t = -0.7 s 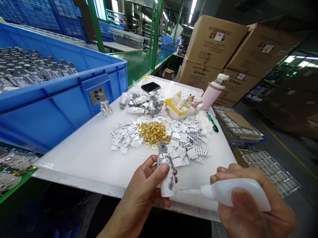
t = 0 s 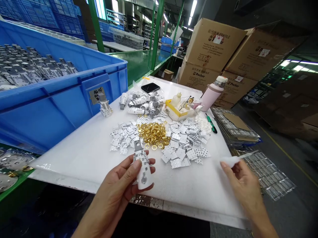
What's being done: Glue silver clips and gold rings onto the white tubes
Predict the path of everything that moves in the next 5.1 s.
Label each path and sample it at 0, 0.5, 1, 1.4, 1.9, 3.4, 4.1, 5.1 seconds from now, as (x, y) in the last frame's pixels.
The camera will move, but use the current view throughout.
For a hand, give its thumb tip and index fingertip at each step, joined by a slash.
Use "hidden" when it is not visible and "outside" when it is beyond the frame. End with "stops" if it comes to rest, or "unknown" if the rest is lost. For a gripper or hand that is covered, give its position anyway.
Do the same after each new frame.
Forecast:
white tube with grey cap: (143, 167) (116, 161) (120, 167) (133, 167) (153, 167) (155, 167) (152, 164) (142, 161)
white glue bottle: (231, 162) (227, 162) (224, 162) stops
gold ring: hidden hidden hidden (165, 155) (176, 167) (169, 180) (165, 176) hidden
thin black pick tool: hidden hidden hidden hidden hidden (185, 103) (185, 103) (190, 97)
left hand: (147, 157)/(150, 153) (115, 161)/(120, 152) (122, 166)/(124, 154) (133, 164)/(138, 155) (152, 164)/(156, 154) (159, 167)/(154, 157) (159, 167)/(150, 160) (155, 169)/(141, 147)
right hand: (220, 164)/(224, 164) (190, 160)/(187, 159) (154, 148)/(151, 154) (169, 155)/(168, 157) (178, 173)/(177, 166) (172, 189)/(167, 177) (165, 183)/(163, 175) (194, 88)/(195, 94)

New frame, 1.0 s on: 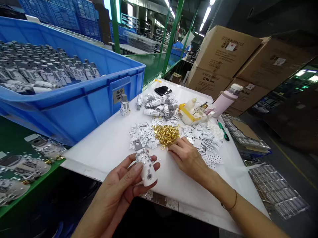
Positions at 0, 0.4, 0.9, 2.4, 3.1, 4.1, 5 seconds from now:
white tube with grey cap: (145, 164) (157, 165) (176, 167) (178, 167) (175, 164) (165, 160) (170, 161)
gold ring: hidden (188, 157) (199, 170) (192, 181) (187, 176) hidden hidden
thin black pick tool: hidden hidden hidden (211, 109) (211, 109) (208, 102) (234, 107)
left hand: (148, 163)/(146, 152) (159, 162)/(160, 154) (177, 164)/(177, 155) (184, 167)/(176, 158) (184, 167)/(172, 160) (180, 169)/(162, 147) (182, 169)/(164, 147)
right hand: (172, 149)/(168, 154) (193, 157)/(192, 159) (200, 175)/(202, 168) (195, 190)/(192, 178) (187, 183)/(185, 175) (214, 94)/(213, 100) (251, 100)/(240, 108)

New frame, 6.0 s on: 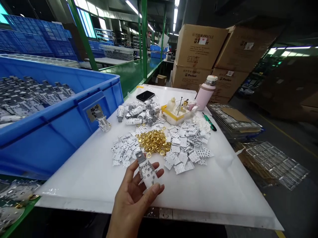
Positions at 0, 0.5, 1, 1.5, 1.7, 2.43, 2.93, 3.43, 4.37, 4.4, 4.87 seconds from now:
white tube with grey cap: (147, 171) (146, 169) (145, 167) (156, 176) (161, 178) (167, 182) stops
white glue bottle: (226, 160) (226, 160) (226, 160) (234, 163) (237, 172) (225, 187) (222, 190) (230, 193) (243, 210) (248, 213) (235, 217)
gold ring: hidden hidden hidden (151, 191) (157, 193) (163, 201) stops
left hand: (157, 175)/(141, 158) (159, 173)/(139, 156) (157, 173)/(134, 154) (153, 166)/(155, 158) (156, 169)/(158, 163) (163, 174)/(168, 166) stops

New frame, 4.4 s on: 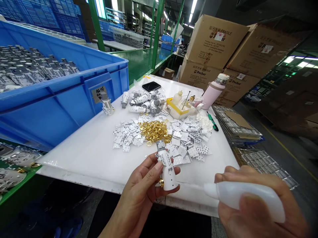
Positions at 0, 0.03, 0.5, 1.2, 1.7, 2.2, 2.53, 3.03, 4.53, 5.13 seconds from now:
white tube with grey cap: (166, 167) (166, 167) (166, 167) (166, 170) (166, 171) (165, 170) (165, 171) (164, 170) (147, 158) (150, 171)
white glue bottle: (247, 199) (252, 202) (239, 203) (249, 196) (239, 194) (248, 203) (242, 200) hidden (223, 158) (223, 158)
gold ring: (161, 183) (161, 183) (162, 183) hidden hidden hidden hidden hidden (143, 171) (143, 184)
left hand: (165, 161)/(169, 155) (165, 161)/(169, 155) (166, 160)/(169, 155) (162, 163)/(170, 151) (163, 164)/(171, 152) (162, 165)/(169, 152) (163, 164)/(170, 153) (161, 162)/(169, 151) (146, 158)/(144, 143) (151, 160)/(156, 160)
right hand: (238, 184)/(229, 182) (239, 187)/(229, 183) (230, 188)/(221, 185) (242, 186)/(229, 182) (233, 186)/(223, 182) (239, 191)/(227, 184) (236, 188)/(225, 186) unknown

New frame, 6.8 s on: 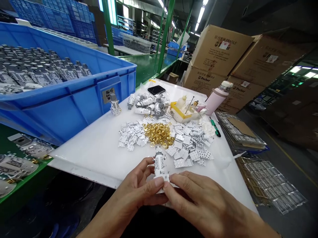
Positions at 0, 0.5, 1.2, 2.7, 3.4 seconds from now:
white tube with grey cap: (160, 169) (145, 167) (135, 158) (163, 168) (163, 169)
silver clip plate: (163, 178) (141, 174) (132, 168) hidden hidden
silver clip plate: hidden hidden (161, 138) (169, 170) (168, 171)
left hand: (162, 174)/(161, 159) (149, 170)/(148, 155) (138, 161)/(141, 146) (165, 168)/(170, 160) (164, 169)/(167, 163)
right hand: (181, 202)/(164, 193) (155, 119)/(159, 119) (163, 133)/(163, 137) (182, 182)/(174, 171) (185, 183)/(172, 173)

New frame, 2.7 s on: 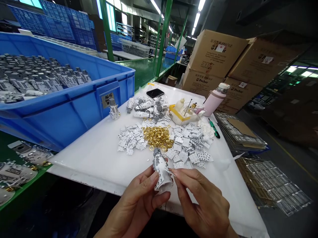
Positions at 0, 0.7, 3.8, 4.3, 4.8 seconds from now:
white tube with grey cap: (162, 171) (162, 172) (159, 165) (164, 165) (164, 165)
white glue bottle: (225, 162) (225, 162) (221, 174) hidden hidden
left hand: (163, 172)/(168, 164) (162, 173)/(165, 166) (152, 171)/(156, 171) (157, 172)/(160, 171) (157, 173)/(159, 173)
right hand: (181, 185)/(172, 174) (183, 186)/(170, 176) (221, 167)/(210, 166) unknown

